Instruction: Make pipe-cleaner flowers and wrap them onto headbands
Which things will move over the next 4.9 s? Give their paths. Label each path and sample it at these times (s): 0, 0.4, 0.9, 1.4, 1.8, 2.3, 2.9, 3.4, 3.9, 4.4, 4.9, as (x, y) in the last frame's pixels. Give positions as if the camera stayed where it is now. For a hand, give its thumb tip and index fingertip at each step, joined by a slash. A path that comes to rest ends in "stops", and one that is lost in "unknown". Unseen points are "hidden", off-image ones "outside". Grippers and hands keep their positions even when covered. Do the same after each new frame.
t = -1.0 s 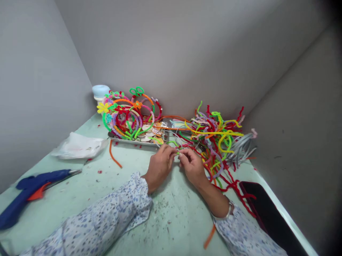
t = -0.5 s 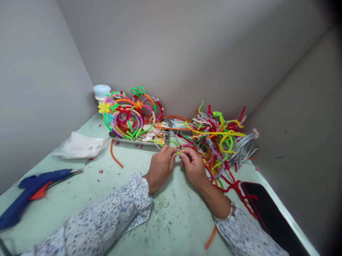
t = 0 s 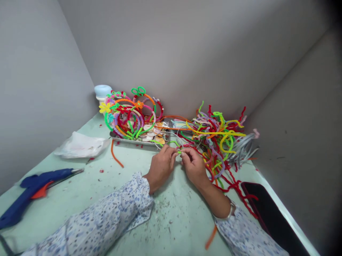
left hand: (177, 154)/(178, 154) (177, 154)/(178, 154) (175, 153)/(177, 155) (172, 156)/(178, 152) (174, 155)/(178, 152) (176, 153)/(177, 147) (177, 157)/(182, 148) (176, 154)/(180, 149) (178, 158)/(181, 156) (173, 153)/(179, 151) (175, 158)/(185, 152)
right hand: (183, 154)/(180, 153) (183, 153)/(180, 153) (183, 154)/(180, 153) (183, 153)/(180, 153) (184, 153)/(181, 153) (188, 150)/(186, 149) (190, 150)/(187, 149) (190, 149)/(188, 149) (193, 149)/(191, 148) (192, 149)/(190, 149) (190, 150)/(187, 150)

